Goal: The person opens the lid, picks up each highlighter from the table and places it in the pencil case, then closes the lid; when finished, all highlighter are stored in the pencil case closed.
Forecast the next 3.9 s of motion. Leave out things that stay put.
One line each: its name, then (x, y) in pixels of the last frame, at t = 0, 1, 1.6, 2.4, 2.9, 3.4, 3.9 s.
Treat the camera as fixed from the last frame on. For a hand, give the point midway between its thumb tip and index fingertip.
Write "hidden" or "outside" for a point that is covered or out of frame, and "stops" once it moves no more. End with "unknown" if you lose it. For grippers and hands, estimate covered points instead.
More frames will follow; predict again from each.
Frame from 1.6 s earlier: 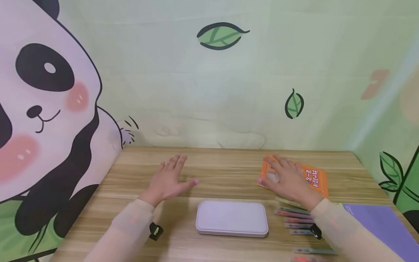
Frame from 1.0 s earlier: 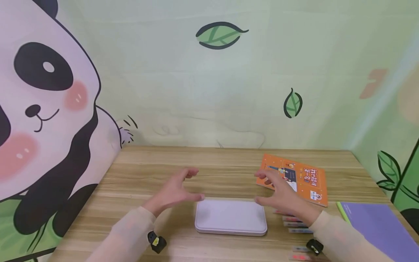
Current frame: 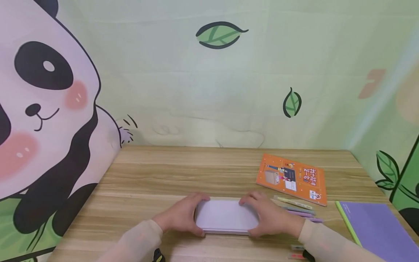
white pencil case: (228, 216) (229, 216) (230, 216) (230, 206) stops
left hand: (205, 209) (205, 208) (202, 206) (198, 203) stops
right hand: (239, 211) (240, 208) (245, 198) (247, 175) (247, 175) (256, 174) (270, 184)

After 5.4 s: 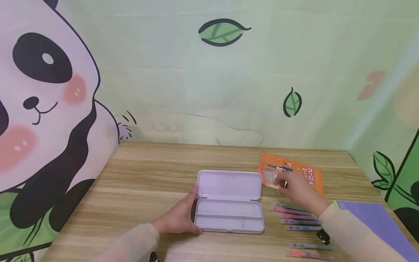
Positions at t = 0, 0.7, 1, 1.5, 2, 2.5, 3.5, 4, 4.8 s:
yellow highlighter: (283, 189) (255, 190) (237, 197) (226, 208) (224, 212) stops
gray-green highlighter: (292, 207) (292, 207) (292, 207) (292, 207) (292, 207) (292, 207) (292, 207) (292, 205) (284, 197)
right hand: (269, 183) (243, 184) (227, 191) (214, 201) (221, 197) (238, 192) (270, 195) (274, 198) (271, 192)

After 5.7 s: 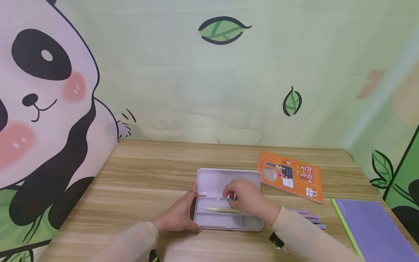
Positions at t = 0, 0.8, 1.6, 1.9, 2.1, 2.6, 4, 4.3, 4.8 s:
gray-green highlighter: (236, 199) (226, 203) stops
pink-purple highlighter: (289, 210) (289, 210) (289, 210) (289, 210) (289, 210) (288, 210) (260, 195) (245, 194) (228, 203)
right hand: (225, 194) (216, 198) (248, 193) (261, 194) (266, 196) (271, 200) (248, 190) (231, 190) (216, 197)

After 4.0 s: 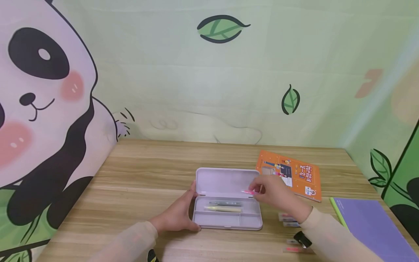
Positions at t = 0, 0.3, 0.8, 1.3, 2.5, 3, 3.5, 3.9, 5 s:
pink-purple highlighter: (259, 194) (244, 193) (226, 203) stops
pink highlighter: (299, 215) (299, 215) (299, 215) (299, 215) (299, 215) (299, 215) (296, 214) (296, 212) (256, 197)
right hand: (247, 189) (230, 189) (215, 196) (218, 195) (260, 197) (275, 203) (279, 207) (280, 206) (241, 193)

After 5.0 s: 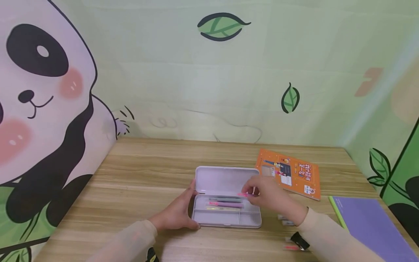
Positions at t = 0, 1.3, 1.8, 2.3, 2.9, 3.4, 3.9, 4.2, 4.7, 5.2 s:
pink highlighter: (255, 196) (221, 205) stops
purple highlighter: (298, 218) (298, 218) (298, 218) (298, 218) (298, 218) (296, 214) (283, 201) (266, 196) (240, 195) (227, 199)
right hand: (241, 191) (217, 195) (235, 192) (258, 195) (276, 207) (281, 209) (268, 195) (257, 192) (232, 190) (217, 194)

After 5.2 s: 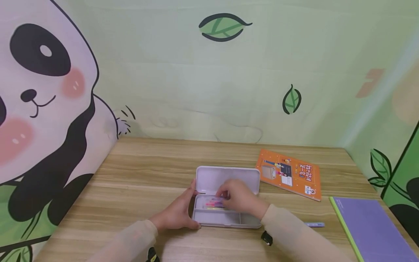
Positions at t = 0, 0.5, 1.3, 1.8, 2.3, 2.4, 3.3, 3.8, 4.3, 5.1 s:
blue highlighter: (313, 225) (313, 225) (313, 225) (313, 225) (303, 220) (302, 220) (278, 204) (240, 201) (214, 212) (217, 221)
right hand: (218, 194) (221, 195) (252, 197) (280, 211) (287, 214) (286, 214) (266, 198) (234, 196) (211, 206) (242, 205)

